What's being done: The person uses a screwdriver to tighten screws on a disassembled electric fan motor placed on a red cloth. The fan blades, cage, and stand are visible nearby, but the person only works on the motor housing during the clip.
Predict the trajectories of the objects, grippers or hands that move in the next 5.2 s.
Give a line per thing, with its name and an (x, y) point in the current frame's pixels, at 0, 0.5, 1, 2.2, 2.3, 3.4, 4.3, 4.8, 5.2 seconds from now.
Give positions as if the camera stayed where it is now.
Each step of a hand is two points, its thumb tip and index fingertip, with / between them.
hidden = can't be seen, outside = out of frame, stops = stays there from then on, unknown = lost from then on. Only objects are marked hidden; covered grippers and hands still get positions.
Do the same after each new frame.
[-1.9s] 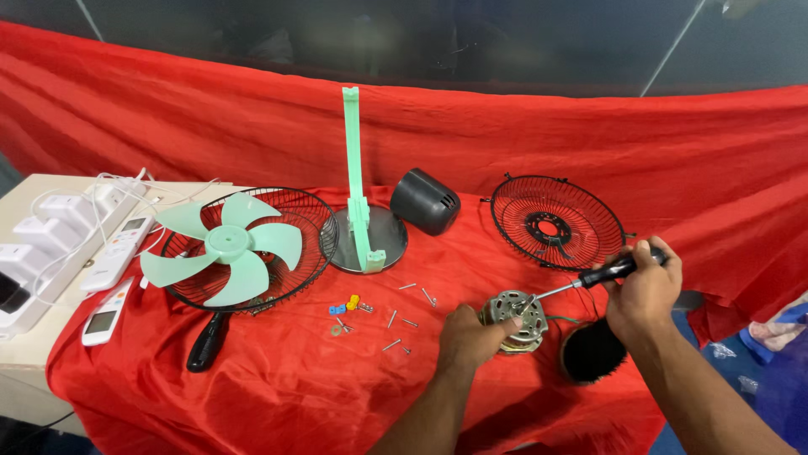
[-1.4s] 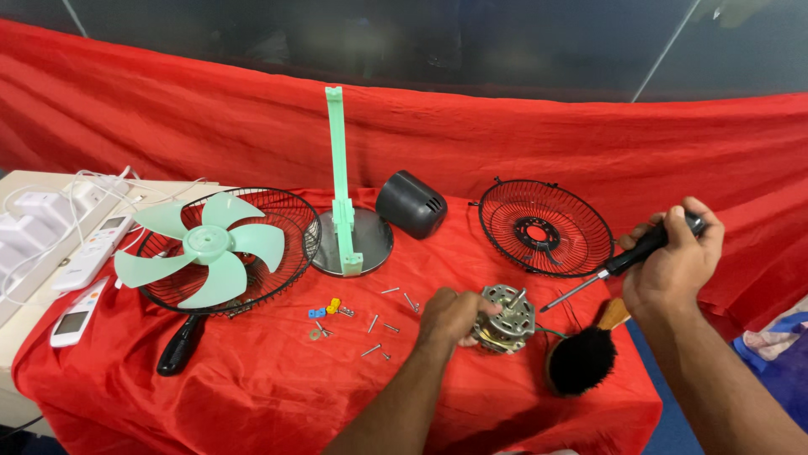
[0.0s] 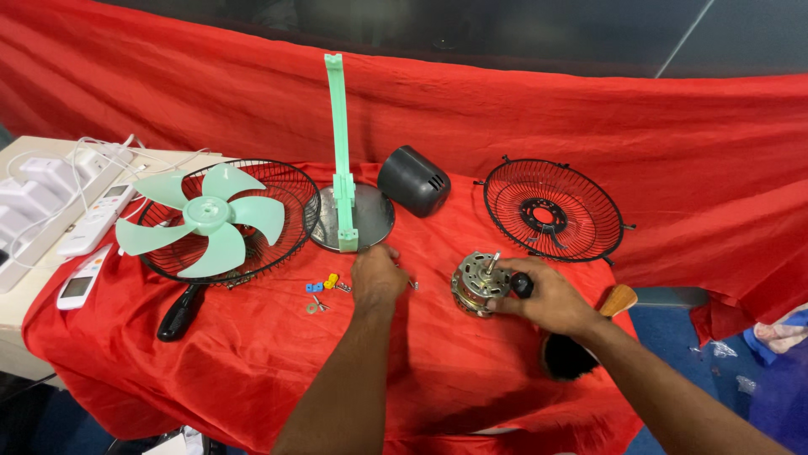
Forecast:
metal fan motor: (481, 283) (484, 284) (484, 284) (474, 293) stops
black-handled screwdriver: (523, 287) (533, 278) (535, 307) stops
long silver screw: hidden hidden (440, 260) (459, 269) (459, 269) hidden hidden hidden hidden
left hand: (404, 276)/(394, 257) (395, 271)/(394, 268) (441, 265)/(439, 259) (410, 286)/(407, 273) (412, 288)/(407, 275) (423, 289)/(426, 281) (428, 295)/(423, 298) (440, 293)/(446, 298) (442, 293)/(444, 292)
right hand: (497, 305)/(497, 270) (518, 272)/(516, 228) (524, 262)/(527, 238) (465, 266)/(458, 258) (465, 266)/(459, 258) (464, 274)/(458, 268) (463, 276)/(457, 272) stops

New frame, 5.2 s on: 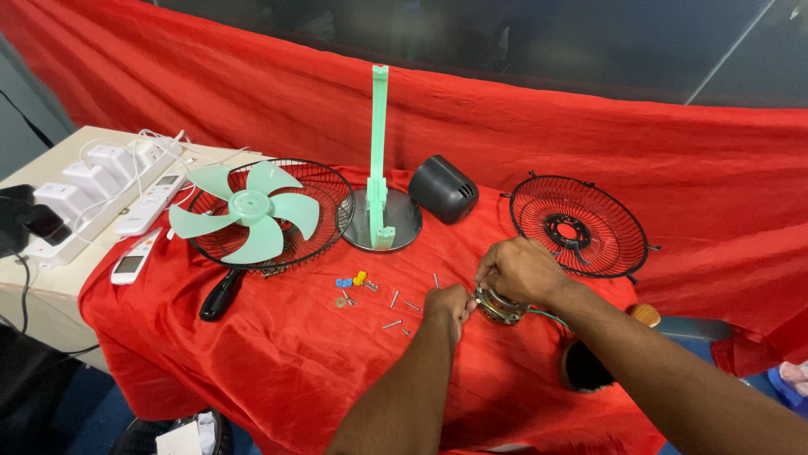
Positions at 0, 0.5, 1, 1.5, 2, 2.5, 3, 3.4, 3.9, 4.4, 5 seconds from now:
metal fan motor: (500, 302) (500, 304) (500, 305) (501, 306) (500, 306) (505, 302) (506, 301) (506, 301) (505, 302) (510, 303) (517, 298)
left hand: (464, 298)/(466, 297) (466, 296)/(468, 298) (469, 296)/(471, 299) (468, 300)/(471, 302) (466, 302)/(472, 300) (477, 291)/(476, 294) (468, 299)/(475, 294) (464, 299)/(475, 293) (472, 298)/(477, 297) (491, 289)/(484, 287) (521, 287)/(500, 292)
right hand: (492, 280)/(483, 278) (490, 284)/(485, 283) (490, 281)/(483, 280) (489, 280)/(483, 281) (485, 290)/(481, 280) (493, 263)/(482, 260) (500, 274)/(488, 273) (498, 270)/(486, 274) (495, 279)/(491, 271) (493, 278)/(500, 270) (505, 231)/(503, 248)

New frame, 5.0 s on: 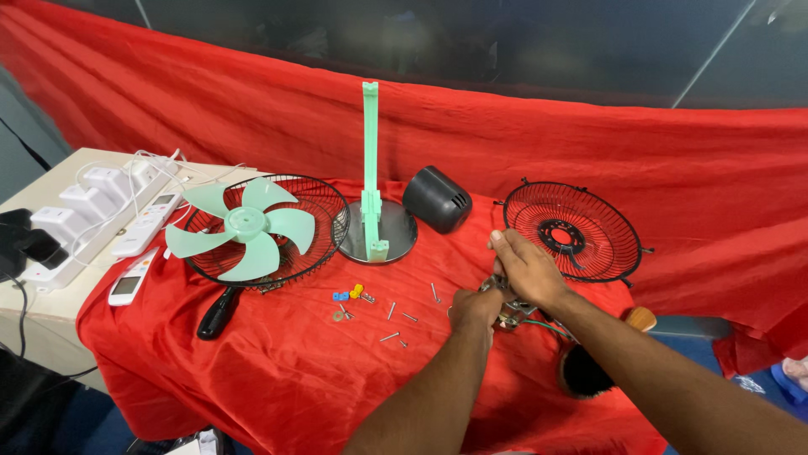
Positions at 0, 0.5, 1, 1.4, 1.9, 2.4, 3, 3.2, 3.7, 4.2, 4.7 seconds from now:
metal fan motor: (510, 303) (507, 299) (499, 310) (497, 319) stops
black-handled screwdriver: (556, 321) (556, 321) (545, 308) (544, 268) (520, 220) (513, 234) (514, 241) (517, 245) (501, 237) (490, 237) (498, 238)
left hand: (514, 292)/(494, 298) (498, 288)/(494, 288) (489, 295)/(483, 296) (493, 307)/(483, 304) (491, 310)/(485, 305) (488, 312)/(480, 307) (489, 311)/(482, 307) (490, 311)/(482, 306) (490, 311)/(483, 307) (488, 309)/(475, 300) (485, 309)/(475, 302)
right hand: (495, 237)/(493, 254) (535, 258)/(523, 261) (525, 306)/(525, 276) (526, 251)/(526, 221) (538, 208)/(570, 150) (530, 227)/(561, 175) (532, 237)/(568, 185) (535, 243)/(574, 193) (532, 223)/(549, 176) (507, 213)/(541, 180) (523, 218)/(543, 178)

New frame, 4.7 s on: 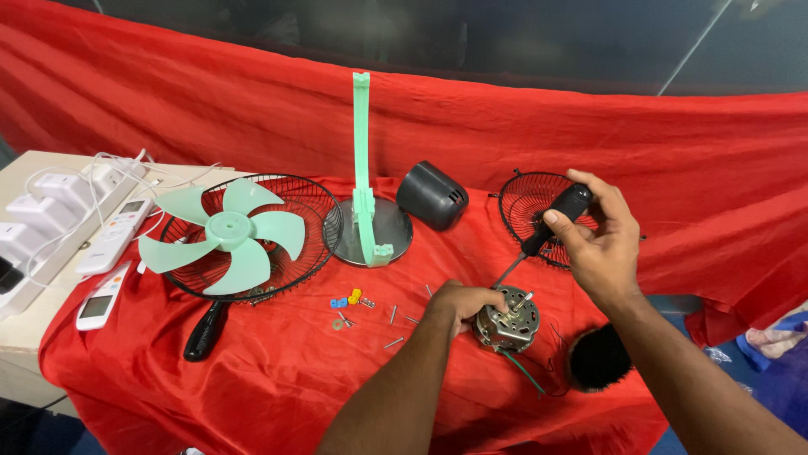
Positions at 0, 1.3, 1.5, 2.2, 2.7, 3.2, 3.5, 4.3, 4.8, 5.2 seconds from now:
right hand: (550, 217)/(571, 175) (552, 213)/(568, 174) (549, 211)/(565, 179) (545, 208)/(553, 178) (541, 213)/(547, 182) (537, 222)/(536, 171) (527, 219)/(539, 183) (528, 218)/(543, 189) (539, 214)/(536, 181) (538, 211)/(540, 183)

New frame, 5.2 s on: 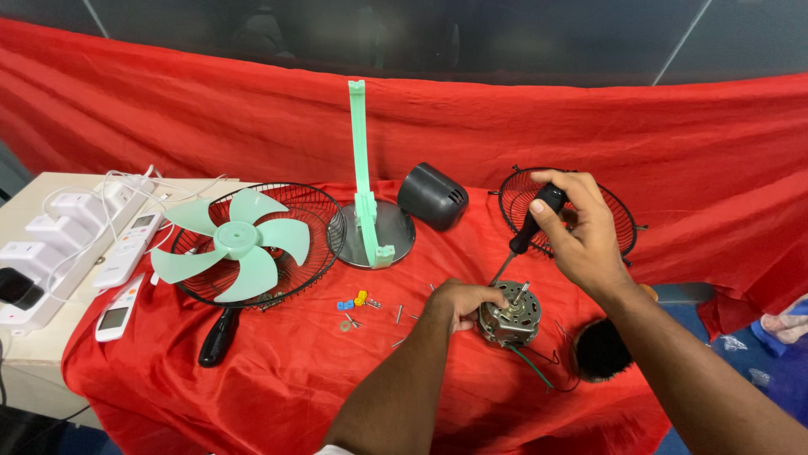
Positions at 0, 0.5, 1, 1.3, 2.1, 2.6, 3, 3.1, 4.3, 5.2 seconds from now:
right hand: (536, 207)/(536, 178) (537, 210)/(545, 179) (554, 204)/(548, 169) (545, 205)/(548, 175) (545, 210)/(547, 169) (546, 218)/(542, 168) (541, 220)/(536, 173) (540, 218)/(535, 175) (537, 217)/(536, 191) (537, 210)/(537, 180)

